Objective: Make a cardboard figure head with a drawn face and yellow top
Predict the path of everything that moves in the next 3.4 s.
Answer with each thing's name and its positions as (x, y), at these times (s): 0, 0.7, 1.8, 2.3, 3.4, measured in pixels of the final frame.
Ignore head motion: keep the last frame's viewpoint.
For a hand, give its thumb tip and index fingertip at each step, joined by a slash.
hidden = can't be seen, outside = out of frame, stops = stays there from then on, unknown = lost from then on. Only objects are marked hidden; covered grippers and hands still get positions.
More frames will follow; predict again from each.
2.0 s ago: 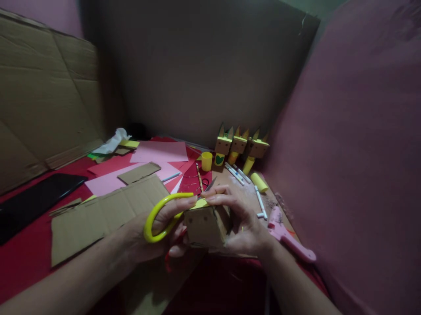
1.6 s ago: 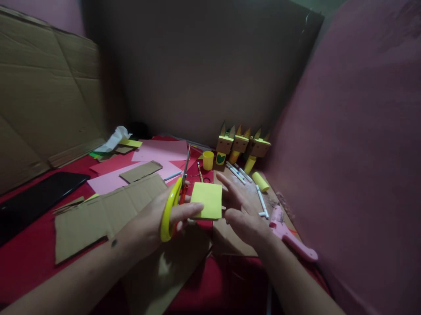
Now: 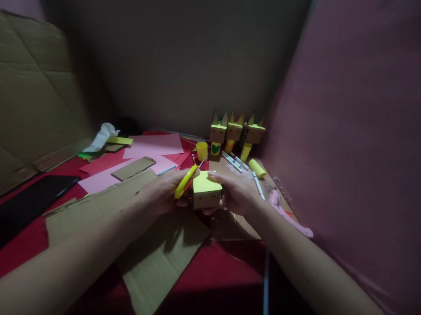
small cardboard box head with yellow top: (207, 190) (209, 186) (210, 187) (208, 185) (218, 176)
right hand: (205, 176)/(199, 179) (211, 170)/(197, 176) (213, 169)/(198, 177) (211, 171)/(207, 173) (227, 165)/(217, 165)

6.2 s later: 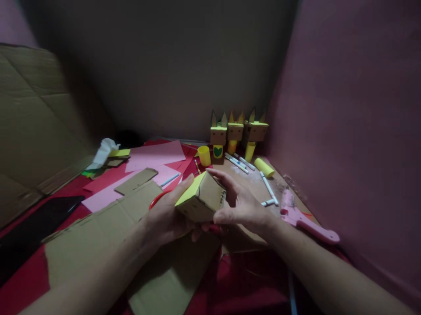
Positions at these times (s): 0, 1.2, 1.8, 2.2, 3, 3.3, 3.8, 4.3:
small cardboard box head with yellow top: (201, 198) (216, 191) (217, 190) (219, 187) (209, 186) (208, 186) (221, 174) (233, 175)
scissors with yellow and red handles: (164, 200) (164, 200) (164, 200) (164, 200) (164, 200) (164, 200) (164, 200) (178, 205)
right hand: (210, 219)/(205, 173) (199, 217)/(215, 172) (201, 213)/(216, 170) (216, 195)/(217, 170) (220, 184)/(217, 166) (215, 187)/(212, 175) (226, 177)/(228, 163) (239, 179)/(237, 166)

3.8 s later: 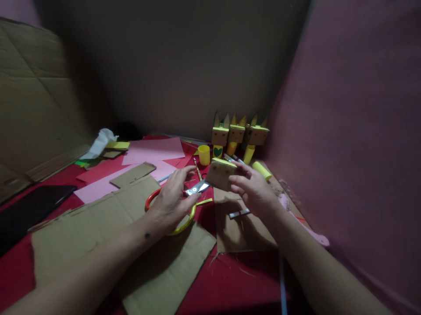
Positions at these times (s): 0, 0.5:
small cardboard box head with yellow top: (222, 174) (233, 176)
right hand: (227, 177)/(229, 164) (238, 180)/(237, 167)

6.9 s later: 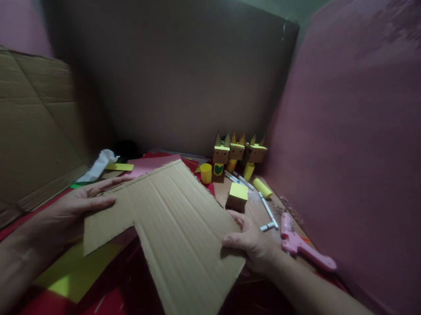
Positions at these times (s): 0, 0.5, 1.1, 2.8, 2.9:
left hand: (125, 201)/(131, 178) (123, 204)/(128, 178) (124, 199)/(129, 178) (128, 194)/(129, 181) (128, 193)/(128, 181)
right hand: (219, 244)/(209, 224) (219, 247)/(207, 223) (225, 273)/(206, 225) (219, 274)/(206, 228) (218, 274)/(205, 228)

